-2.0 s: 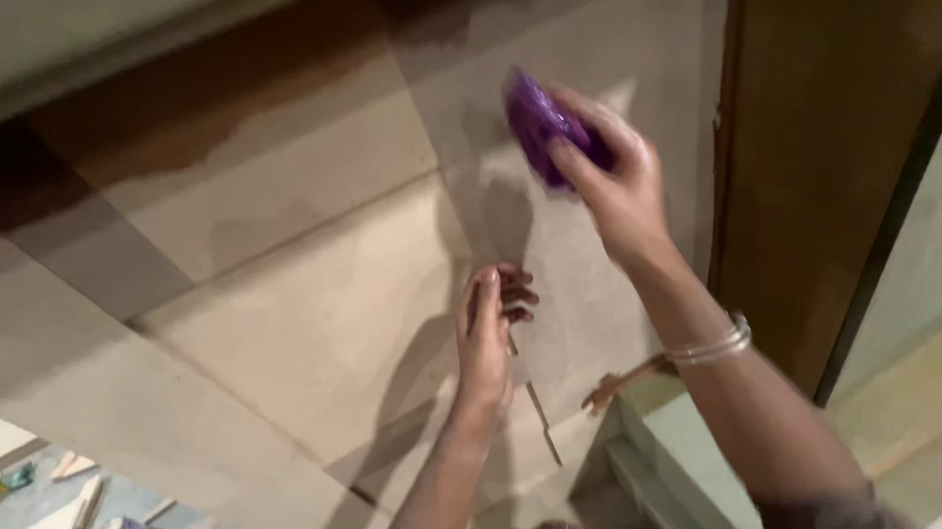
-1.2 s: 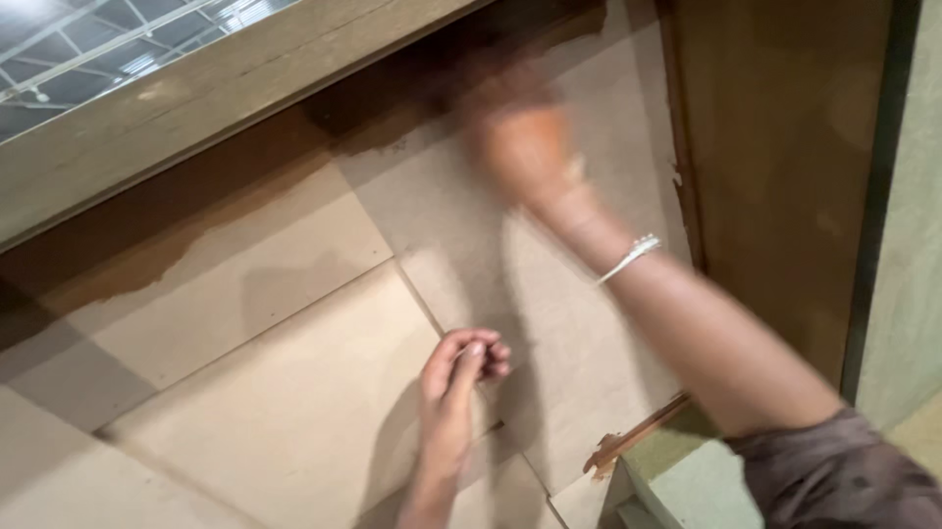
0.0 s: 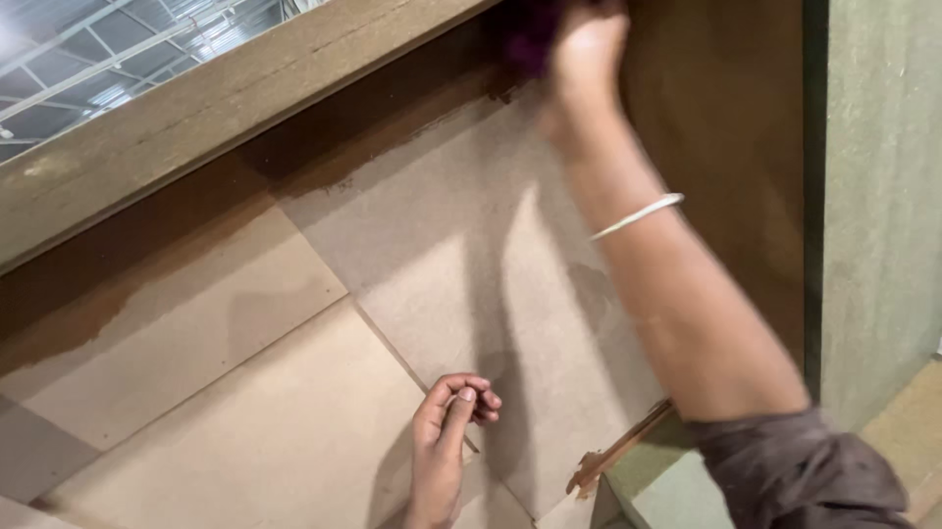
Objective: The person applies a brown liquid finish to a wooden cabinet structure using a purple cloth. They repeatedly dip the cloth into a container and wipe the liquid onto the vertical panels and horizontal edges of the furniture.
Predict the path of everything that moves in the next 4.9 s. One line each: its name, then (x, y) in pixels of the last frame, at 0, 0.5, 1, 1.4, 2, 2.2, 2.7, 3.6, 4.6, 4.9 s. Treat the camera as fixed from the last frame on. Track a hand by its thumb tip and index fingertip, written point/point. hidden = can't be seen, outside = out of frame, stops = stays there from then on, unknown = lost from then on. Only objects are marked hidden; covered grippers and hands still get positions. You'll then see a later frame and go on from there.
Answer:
purple cloth: (536, 35) (538, 46) (241, 217) (187, 235) outside (39, 364) outside (328, 191) outside (571, 50)
left hand: (468, 392)/(486, 389) (424, 429)/(442, 425) (350, 466)/(364, 442) outside outside outside outside outside/(315, 516) (419, 445)/(438, 439) (407, 467)/(428, 464)
right hand: (567, 11)/outside (550, 23)/(574, 5) (365, 179)/(413, 156) (189, 245)/(241, 207) outside/(51, 374) (7, 385)/(93, 356) outside (336, 230)/(394, 182) outside (573, 43)/(625, 9)

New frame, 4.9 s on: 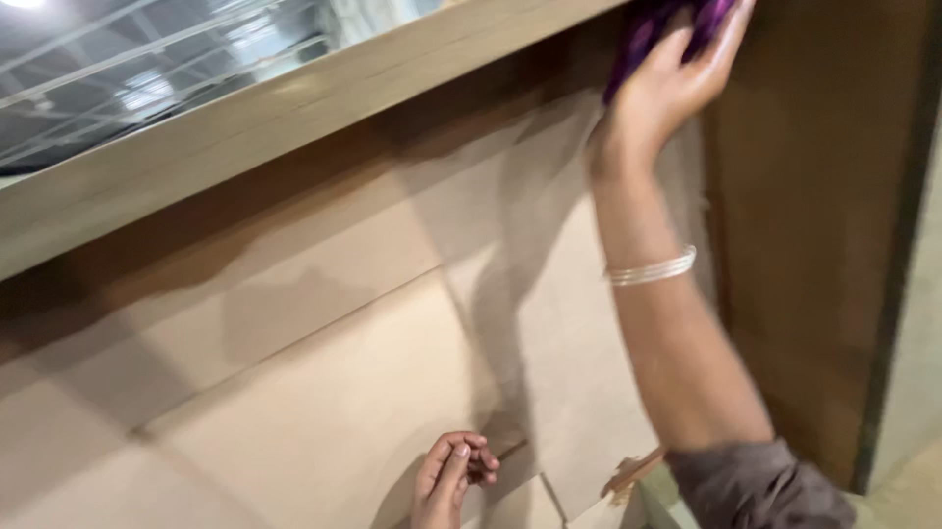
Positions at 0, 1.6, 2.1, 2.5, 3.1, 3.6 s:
purple cloth: (665, 32) (214, 48) outside (776, 327) outside outside
left hand: (458, 445)/(477, 444) outside (449, 455)/(473, 455) (573, 496)/(594, 498) outside outside
right hand: (670, 24)/outside (242, 146)/(143, 52) (538, 23)/outside (788, 312)/(778, 289) outside outside

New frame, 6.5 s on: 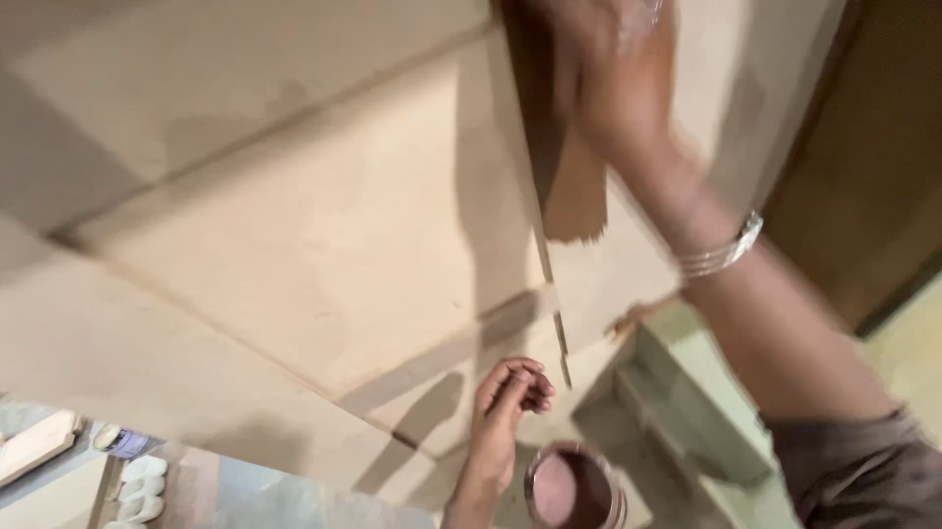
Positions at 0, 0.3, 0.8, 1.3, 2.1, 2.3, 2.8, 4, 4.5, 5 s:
purple cloth: hidden (593, 325) (592, 266) (602, 368) (620, 382) (649, 367) (630, 388) (691, 484) (753, 506) outside
left hand: (521, 371)/(537, 371) (511, 391)/(527, 392) (501, 399)/(518, 403) (555, 417)/(571, 424) (603, 432)/(614, 440) (604, 438)/(615, 445) (610, 443)/(622, 449) (584, 465)/(596, 472) (584, 484)/(597, 491) outside

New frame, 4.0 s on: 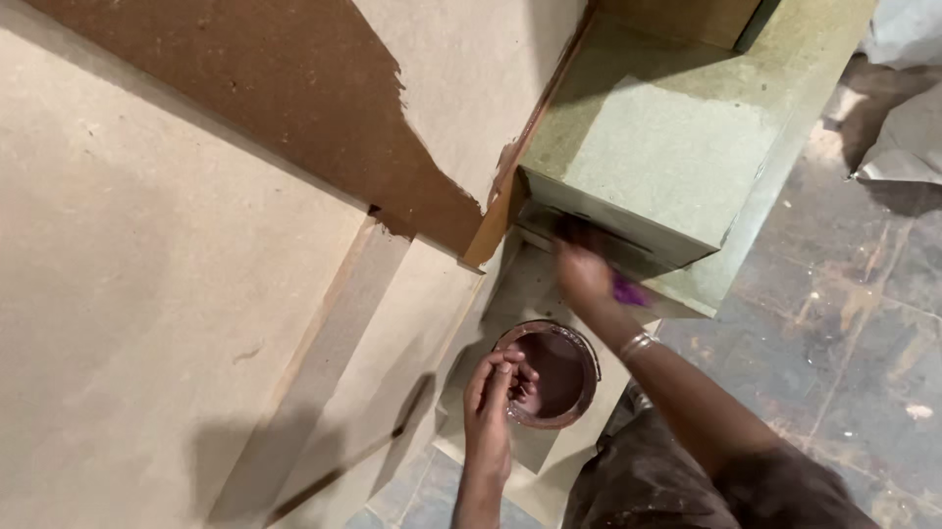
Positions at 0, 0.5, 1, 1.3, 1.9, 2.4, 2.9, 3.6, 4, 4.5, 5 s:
purple cloth: (621, 287) (675, 281) (680, 386) (571, 388) (525, 421) (500, 342) (563, 344) (586, 301) (500, 251) (526, 253) (552, 255)
left hand: (505, 364)/(521, 360) (515, 381)/(530, 378) (530, 435)/(545, 432) (518, 465)/(536, 443) (508, 464)/(487, 433) (468, 478)/(461, 451) (481, 458)/(476, 435) (536, 381)/(539, 366) (566, 302)/(566, 288) (573, 302)/(568, 288) (572, 296)/(568, 282)
right hand: (564, 255)/(560, 242) (680, 310)/(669, 279) (708, 387)/(677, 365) (591, 405)/(571, 385) (549, 418)/(515, 410) (506, 370)/(495, 353) (551, 332)/(562, 327) (582, 286)/(566, 280) (526, 257)/(523, 245) (567, 262)/(556, 257) (581, 262)/(559, 258)

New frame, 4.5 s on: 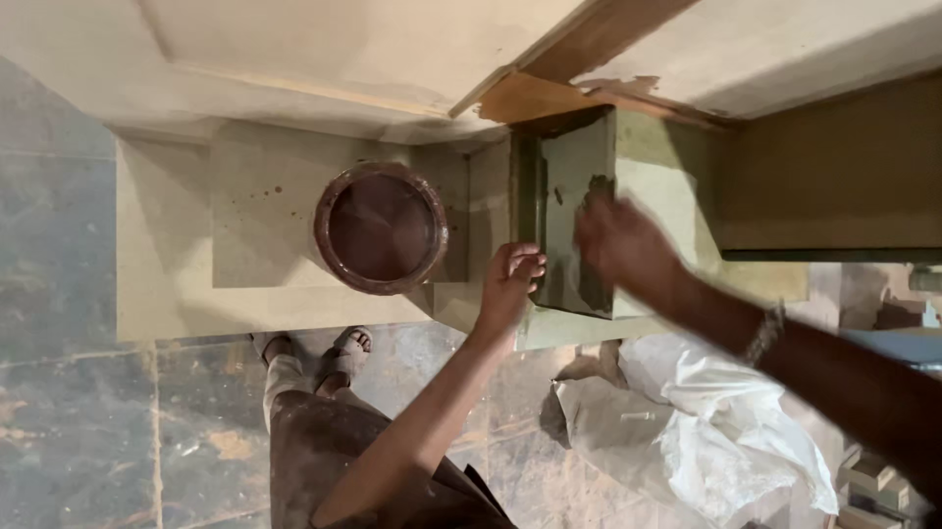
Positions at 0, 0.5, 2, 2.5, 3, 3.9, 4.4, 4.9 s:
purple cloth: (602, 208) (605, 234) hidden hidden (581, 225) (583, 287) (585, 320) (590, 347)
left hand: (530, 258)/(536, 248) (534, 255)/(542, 247) (509, 257)/(517, 250) (491, 255)/(500, 250) (495, 256)/(504, 248) (503, 269)/(508, 266) (519, 291)/(523, 296) (563, 336)/(565, 341)
right hand: (600, 248)/(602, 237) (606, 262)/(602, 241) (583, 195)/(584, 183) (555, 259)/(554, 246) (559, 253)/(558, 240) (555, 200)/(572, 152) (578, 348)/(587, 314) (577, 372)/(584, 344)

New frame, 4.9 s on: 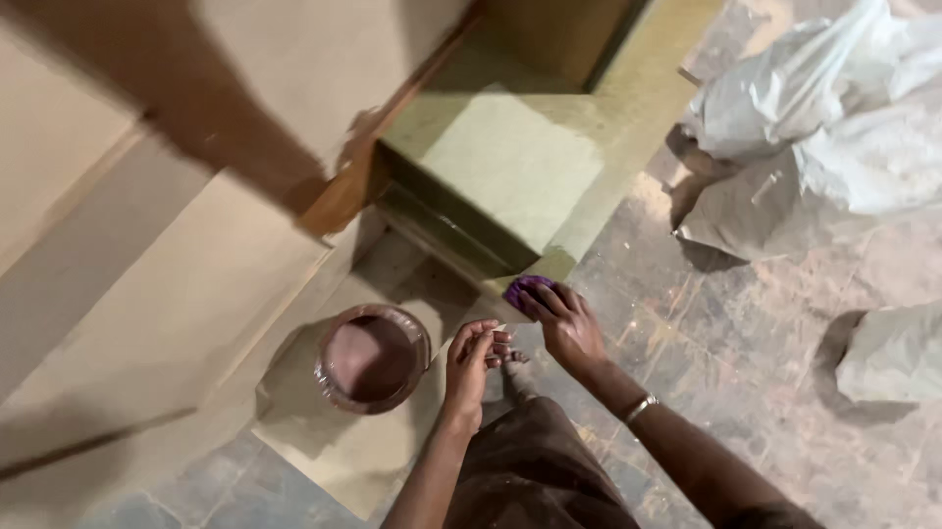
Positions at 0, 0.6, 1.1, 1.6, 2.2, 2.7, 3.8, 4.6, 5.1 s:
purple cloth: (528, 292) (693, 68) (557, 307) (389, 318) (349, 355) (394, 283) (444, 119) (578, 140) (486, 127)
left hand: (487, 330)/(497, 327) (615, 272)/(618, 270) (518, 286)/(521, 278) (360, 370)/(361, 357) (278, 421)/(279, 409) (321, 368)/(337, 353) (500, 231)/(502, 227) (514, 219)/(515, 215) (514, 233)/(511, 228)
right hand: (544, 318)/(522, 297) (705, 83)/(697, 70) (590, 324)/(564, 299) (402, 332)/(397, 318) (358, 340)/(341, 340) (418, 273)/(398, 257) (488, 119)/(445, 121) (608, 144)/(584, 135) (526, 128)/(486, 114)

